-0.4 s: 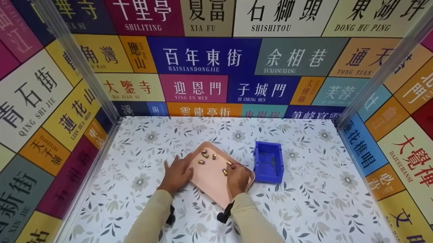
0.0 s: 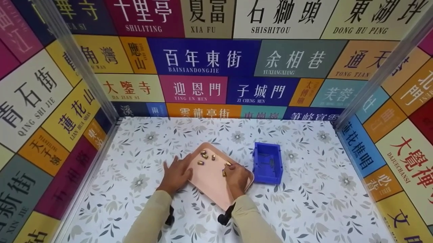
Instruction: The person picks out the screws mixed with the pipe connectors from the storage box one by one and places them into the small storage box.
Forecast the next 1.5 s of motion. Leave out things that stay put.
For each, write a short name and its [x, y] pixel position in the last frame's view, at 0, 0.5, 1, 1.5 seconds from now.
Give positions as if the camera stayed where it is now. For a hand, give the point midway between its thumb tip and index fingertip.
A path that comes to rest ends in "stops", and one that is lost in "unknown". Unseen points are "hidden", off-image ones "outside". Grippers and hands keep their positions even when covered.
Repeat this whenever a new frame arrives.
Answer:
small dark metal screw: [227, 167] [228, 162] [249, 152] [267, 149]
right hand: [231, 165] [233, 159] [253, 150] [271, 147]

